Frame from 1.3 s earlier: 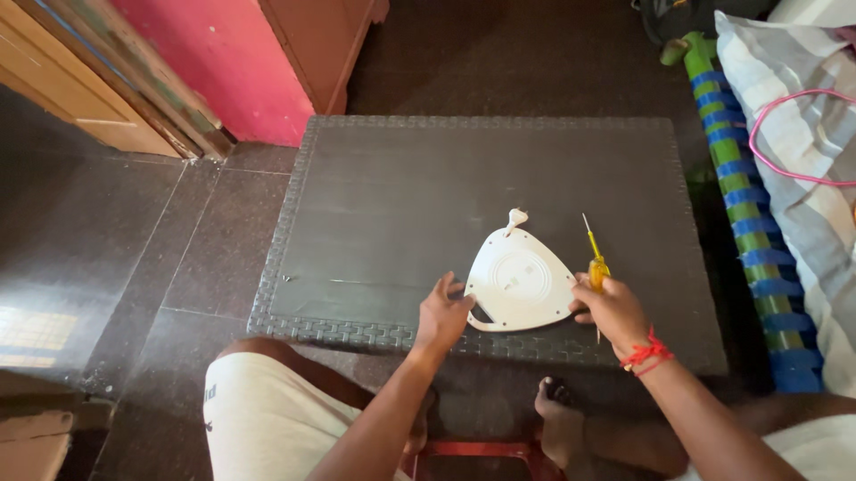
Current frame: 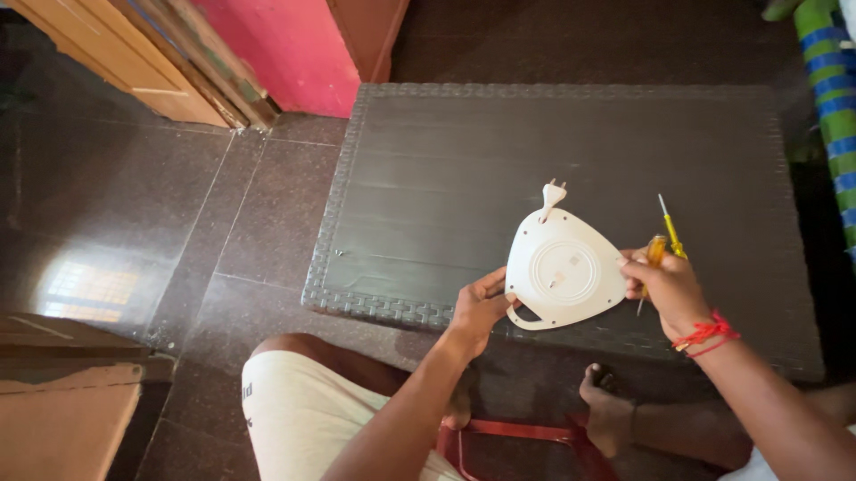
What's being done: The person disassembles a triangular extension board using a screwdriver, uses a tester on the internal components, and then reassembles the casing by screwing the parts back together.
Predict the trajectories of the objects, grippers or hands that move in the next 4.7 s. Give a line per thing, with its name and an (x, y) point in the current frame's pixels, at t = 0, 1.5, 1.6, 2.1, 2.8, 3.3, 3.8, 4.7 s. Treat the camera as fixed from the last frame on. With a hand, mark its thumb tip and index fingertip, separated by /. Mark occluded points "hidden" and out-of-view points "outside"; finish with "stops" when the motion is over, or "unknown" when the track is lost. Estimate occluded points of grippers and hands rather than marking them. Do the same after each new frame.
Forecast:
small orange-yellow tester screwdriver: (651, 267) (680, 226) (643, 234) (469, 251) (438, 262) (418, 270) stops
long yellow screwdriver: (673, 232) (673, 232) (673, 232) (673, 232) (668, 240) (633, 255) (618, 276) (612, 270)
left hand: (516, 295)/(516, 268) (496, 272)/(503, 263) (523, 276)/(533, 276) (482, 257)/(489, 260) (432, 256)/(416, 234) (527, 304)/(488, 264) (537, 311)/(482, 265) (533, 307)/(515, 307)
right hand: (624, 264)/(623, 266) (673, 229)/(652, 212) (636, 248)/(631, 213) (551, 307)/(553, 242) (667, 266)/(683, 239) (650, 254)/(648, 238) (623, 257)/(616, 253) (610, 270)/(611, 245)

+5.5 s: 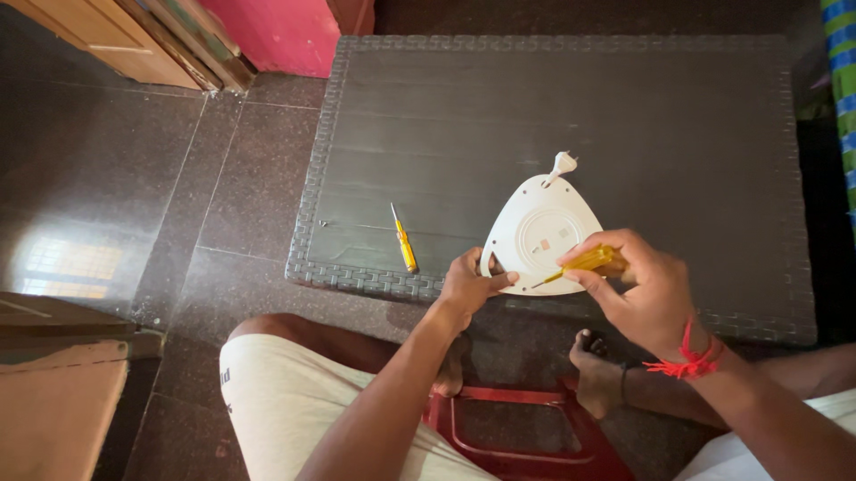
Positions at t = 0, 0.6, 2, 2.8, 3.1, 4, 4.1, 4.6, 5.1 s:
long yellow screwdriver: (578, 265) (566, 275) (534, 295) (548, 286) (544, 287) (532, 287) (535, 286) (548, 279) (545, 278)
right hand: (570, 271)/(578, 246) (555, 284)/(561, 262) (525, 310)/(522, 271) (543, 295)/(528, 260) (546, 296)/(523, 278) (540, 287)/(520, 268) (538, 293)/(512, 272) (552, 276)/(537, 255) (533, 294)/(527, 271)

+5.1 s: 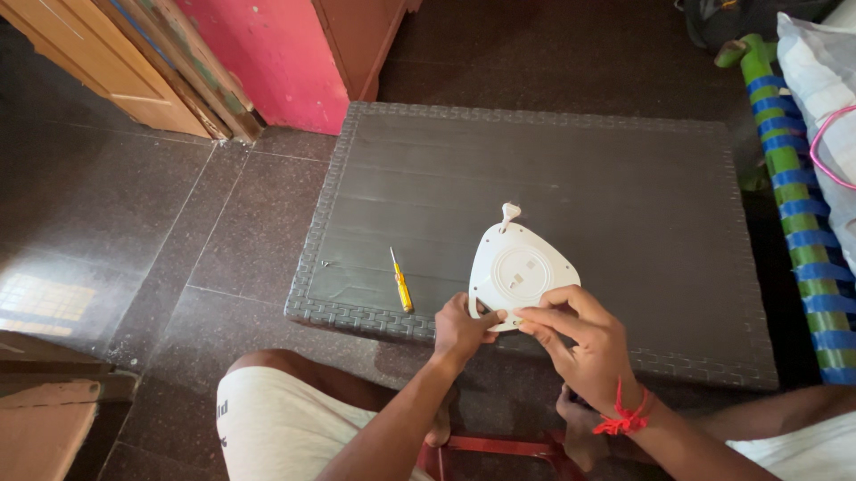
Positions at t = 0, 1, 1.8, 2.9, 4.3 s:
right hand: (522, 329)/(516, 307) (534, 321)/(524, 298) (544, 308)/(535, 287) (537, 312)/(533, 293) (551, 299)/(540, 278)

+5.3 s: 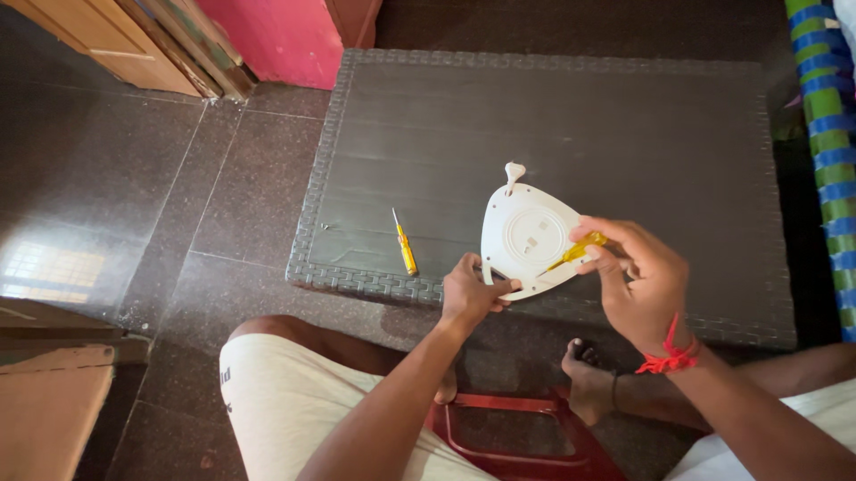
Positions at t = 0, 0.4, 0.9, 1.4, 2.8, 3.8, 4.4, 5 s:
white triangular extension board: (534, 239) (545, 244) (543, 243) (542, 242) (548, 252) (557, 249) stops
long yellow screwdriver: (575, 251) (555, 258) (576, 256) (569, 261) (573, 255) (559, 255) (543, 264) (534, 265)
left hand: (517, 281)/(492, 269) (523, 287)/(513, 294) (507, 273)/(503, 276) (506, 274)/(502, 274) (536, 299)/(520, 305) stops
right hand: (589, 244)/(579, 221) (571, 254)/(563, 231) (583, 244)/(585, 218) (572, 253)/(572, 228) (589, 241)/(586, 226) (572, 247)/(572, 233) (558, 264)/(554, 253) (548, 266)/(540, 249)

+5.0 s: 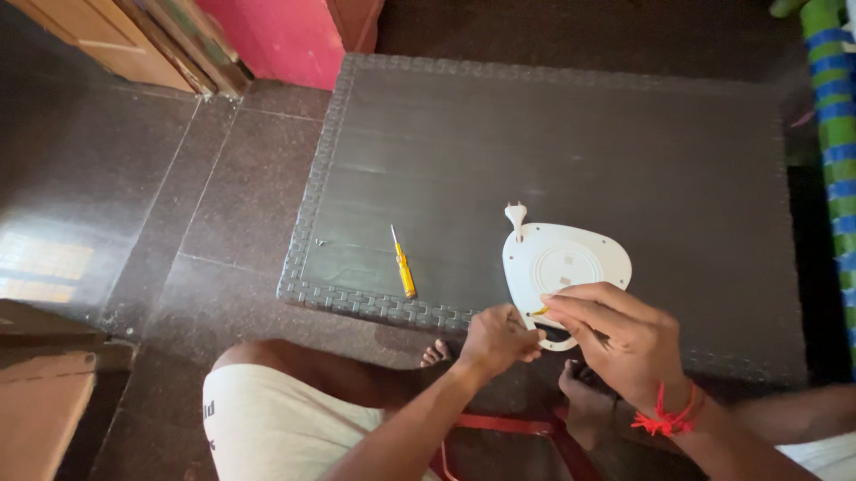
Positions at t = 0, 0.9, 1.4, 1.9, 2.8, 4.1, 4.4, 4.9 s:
long yellow screwdriver: (542, 311) (557, 315) (554, 329) (557, 315) (547, 319) (552, 311) (541, 323) (546, 320)
right hand: (557, 313)/(549, 295) (540, 323)/(547, 297) (534, 333)/(559, 322) (536, 325)/(559, 302) (550, 324)/(533, 297) (550, 317)/(544, 290) (550, 317)/(528, 301) (542, 322)/(539, 296)

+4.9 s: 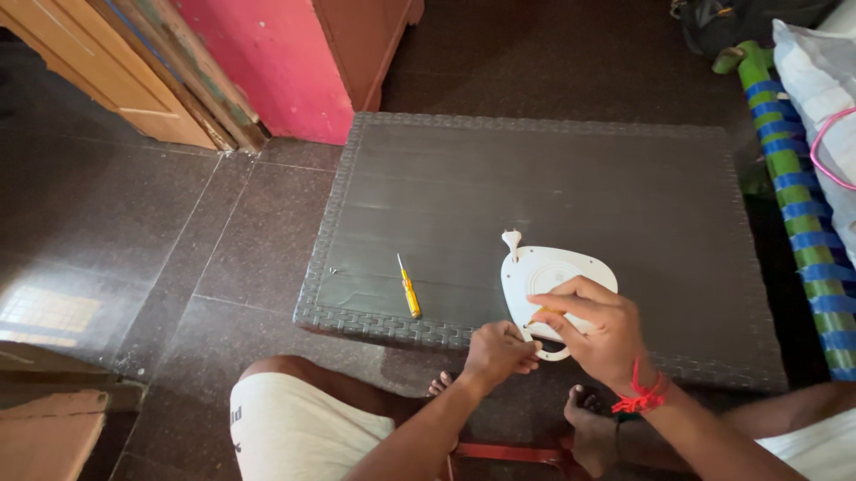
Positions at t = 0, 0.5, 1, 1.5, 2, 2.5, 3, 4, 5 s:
left hand: (539, 341)/(526, 344) (540, 342)/(526, 344) (540, 342)/(527, 345) (540, 342)/(527, 345) (543, 344)/(527, 347) (541, 344)/(529, 346) (541, 343)/(528, 346) (541, 341)/(529, 345) (522, 328)/(532, 342)
right hand: (535, 318)/(532, 295) (544, 316)/(529, 301) (548, 309)/(531, 290) (545, 311)/(532, 292) (539, 316)/(528, 294) (536, 322)/(524, 301) (541, 320)/(531, 300) (555, 312)/(538, 292) (546, 311)/(532, 293)

